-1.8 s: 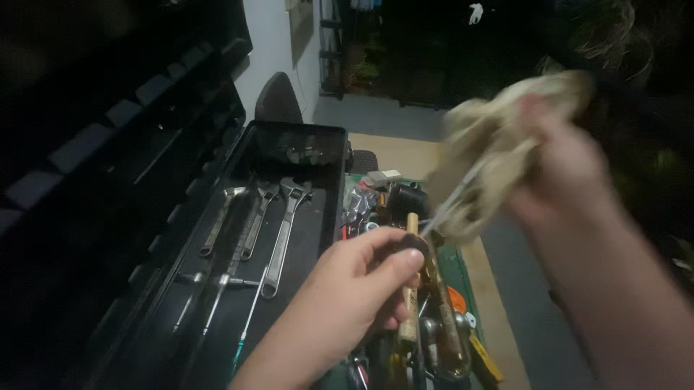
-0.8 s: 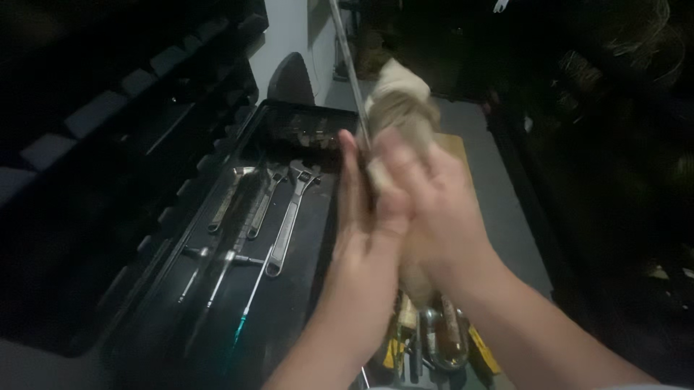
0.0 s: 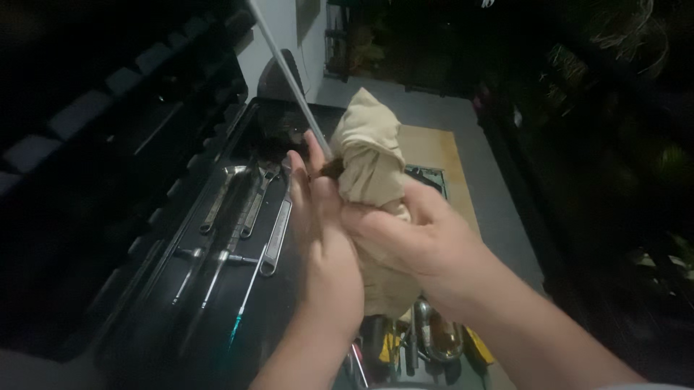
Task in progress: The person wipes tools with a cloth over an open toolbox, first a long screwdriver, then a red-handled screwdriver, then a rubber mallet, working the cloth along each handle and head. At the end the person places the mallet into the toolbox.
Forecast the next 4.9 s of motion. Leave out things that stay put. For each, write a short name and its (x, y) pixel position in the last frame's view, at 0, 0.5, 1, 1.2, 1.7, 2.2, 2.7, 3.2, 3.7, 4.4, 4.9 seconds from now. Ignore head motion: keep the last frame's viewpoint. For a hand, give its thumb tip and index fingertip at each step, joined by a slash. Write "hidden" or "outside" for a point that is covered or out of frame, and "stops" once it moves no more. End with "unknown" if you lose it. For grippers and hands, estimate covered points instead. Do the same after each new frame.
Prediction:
beige cloth: (371, 173) (418, 198) (419, 168) (383, 200) (409, 258) (389, 206) (552, 115) (409, 205) (575, 113) (389, 174) (400, 224)
long screwdriver with black and orange handle: (323, 146) (319, 154) (315, 161) (292, 166) (342, 153) (401, 132) (456, 219) (462, 226) (468, 233) (347, 158) (331, 158)
left hand: (312, 177)/(300, 153) (357, 177)/(371, 166) (364, 174)/(369, 162) (321, 174)/(344, 171) (374, 184)/(375, 176) (376, 233)/(387, 205) (442, 259)/(446, 275) (385, 219)/(406, 201) (449, 265)/(447, 290) (361, 180)/(314, 148) (336, 170)/(366, 175)
right hand: (352, 215)/(334, 204) (414, 162)/(394, 169) (402, 178)/(386, 181) (375, 197)/(361, 199) (395, 195)/(368, 223) (394, 165)/(369, 175) (579, 84)/(562, 74) (438, 161)/(408, 175) (601, 67)/(581, 65) (366, 189)/(346, 193) (383, 181)/(360, 186)

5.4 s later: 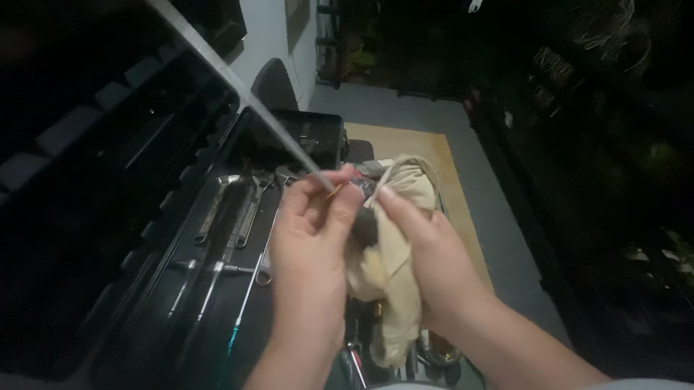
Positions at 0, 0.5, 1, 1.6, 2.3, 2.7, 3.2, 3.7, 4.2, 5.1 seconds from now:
beige cloth: (393, 249) (396, 212) (434, 252) (398, 222) (398, 192) (508, 154) (465, 177) (534, 134) (376, 209) (363, 213)
long screwdriver with black and orange handle: (320, 177) (287, 173) (330, 162) (347, 152) (427, 106) (435, 230) (381, 182) (457, 228) (329, 161) (295, 159)
left hand: (351, 194)/(347, 182) (331, 192)/(314, 172) (364, 186)/(357, 166) (363, 179)/(373, 169) (367, 230)/(371, 217) (412, 261)/(414, 287) (358, 225)/(373, 233) (429, 261)/(441, 288) (335, 191)/(360, 180) (324, 190)/(320, 174)
right hand: (385, 192)/(359, 209) (375, 238)/(365, 226) (405, 172)/(382, 197) (395, 179)/(372, 183) (378, 180)/(370, 175) (538, 98)/(510, 107) (462, 146)/(439, 187) (572, 50)/(533, 81) (372, 239)/(374, 220) (340, 239)/(337, 222)

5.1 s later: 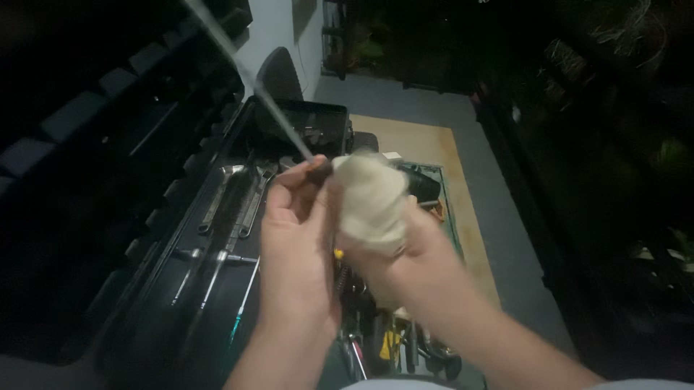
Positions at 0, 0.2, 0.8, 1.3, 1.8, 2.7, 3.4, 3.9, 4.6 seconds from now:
beige cloth: (372, 206) (403, 205) (378, 176) (400, 219) (379, 179) (380, 151) (407, 182) (573, 119) (498, 170)
long screwdriver with black and orange handle: (304, 149) (326, 144) (333, 134) (344, 155) (316, 137) (324, 136) (426, 94) (475, 227) (450, 222)
left hand: (333, 181)/(329, 165) (352, 175)/(348, 161) (318, 171)/(345, 152) (362, 188)/(386, 168) (336, 176)/(367, 150) (334, 172)/(355, 128) (387, 218)/(406, 223) (446, 256)/(463, 288) (436, 240)/(451, 277)
right hand: (349, 231)/(345, 214) (374, 200)/(357, 200) (362, 210)/(345, 200) (405, 171)/(362, 193) (377, 224)/(383, 161) (372, 184)/(364, 159) (422, 161)/(396, 168) (632, 76)/(594, 86) (543, 100)/(502, 124)

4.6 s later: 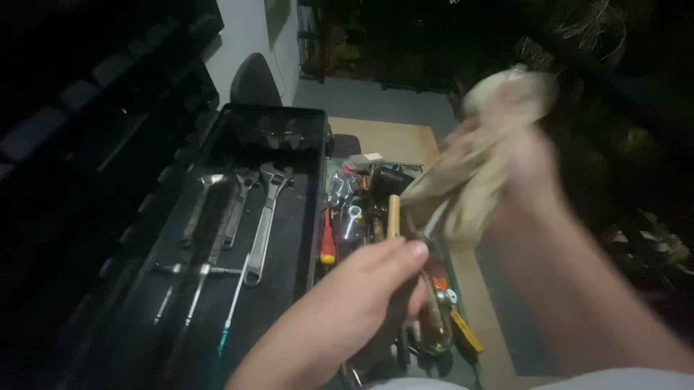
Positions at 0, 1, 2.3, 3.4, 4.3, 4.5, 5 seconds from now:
beige cloth: (477, 168) (467, 158) (397, 191) (349, 167) (372, 218) (378, 262) (368, 259)
long screwdriver with black and orange handle: (432, 225) (422, 216) (414, 82) (305, 127) (298, 192) (309, 197) (269, 206)
left hand: (418, 245)/(436, 281) (404, 229)/(425, 278) (360, 205)/(401, 248) (295, 185)/(306, 136) (317, 199)/(316, 177) (341, 204)/(326, 181) (303, 211)/(294, 191)
right hand: (516, 96)/(478, 122) (484, 97)/(461, 118) (400, 152)/(377, 181) (333, 206)/(312, 164) (354, 232)/(338, 229) (369, 211)/(353, 232) (358, 222)/(335, 235)

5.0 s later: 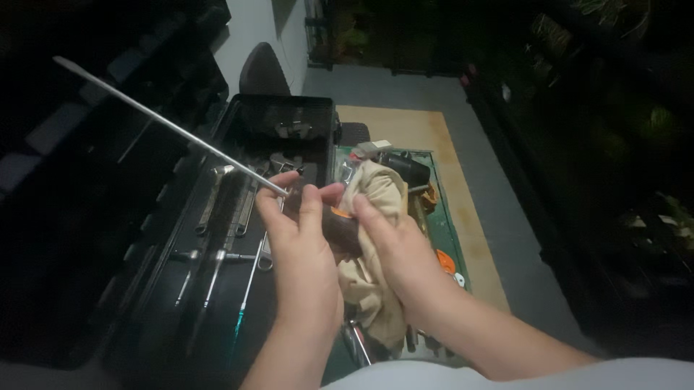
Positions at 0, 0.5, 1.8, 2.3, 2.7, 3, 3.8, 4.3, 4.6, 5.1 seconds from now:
beige cloth: (371, 238) (409, 204) (413, 170) (444, 141) (405, 213) (406, 214) (424, 223) (441, 225) (440, 228) (457, 232)
long screwdriver with black and orange handle: (274, 187) (304, 192) (385, 216) (285, 199) (227, 260) (232, 277) (236, 279) (228, 279) (228, 287) (226, 299)
left hand: (307, 192)/(299, 174) (322, 192)/(332, 182) (399, 234)/(407, 240) (282, 223)/(281, 228) (226, 281)/(213, 282) (224, 299)/(210, 300) (227, 308)/(200, 304) (226, 301)/(203, 304) (221, 290)/(200, 297) (243, 172)/(235, 176)
right hand: (361, 203)/(339, 216) (428, 135)/(378, 157) (410, 143)/(395, 172) (459, 99)/(450, 111) (402, 169)/(386, 175) (406, 177)/(393, 184) (424, 186)/(412, 187) (441, 184)/(427, 190) (444, 187)/(429, 193) (462, 196)/(441, 194)

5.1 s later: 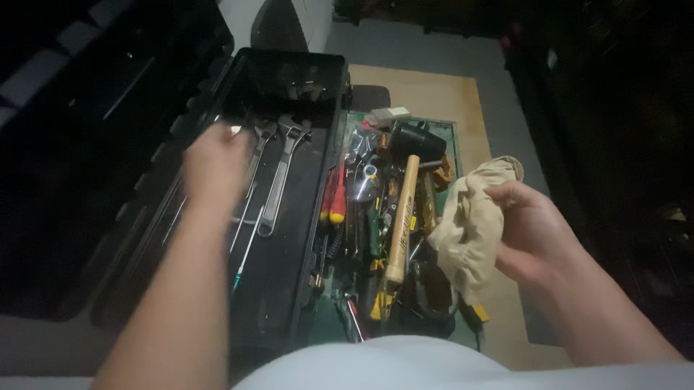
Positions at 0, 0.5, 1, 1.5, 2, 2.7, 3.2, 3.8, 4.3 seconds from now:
beige cloth: (472, 227) (492, 242) (518, 256) (487, 253) (387, 217) (435, 105) (394, 158) (382, 159) (335, 187)
red screwdriver with yellow end: (339, 190) (339, 190) (360, 170) (368, 187) (391, 238) (326, 286) (286, 288) (286, 270) (236, 234)
left hand: (241, 138)/(233, 141) (366, 193)/(363, 192) (365, 205)/(359, 201) (366, 175)/(361, 173) (363, 254)/(371, 240) (349, 259)/(372, 278) (365, 239)/(385, 260) (363, 240)/(382, 261) (303, 221)/(334, 247)
right hand: (483, 187)/(459, 181) (497, 202)/(474, 204) (525, 218)/(499, 219) (494, 220)/(468, 227) (390, 171)/(367, 186) (446, 20)/(410, 39) (398, 65)/(378, 90) (384, 116)/(369, 126) (360, 135)/(337, 142)

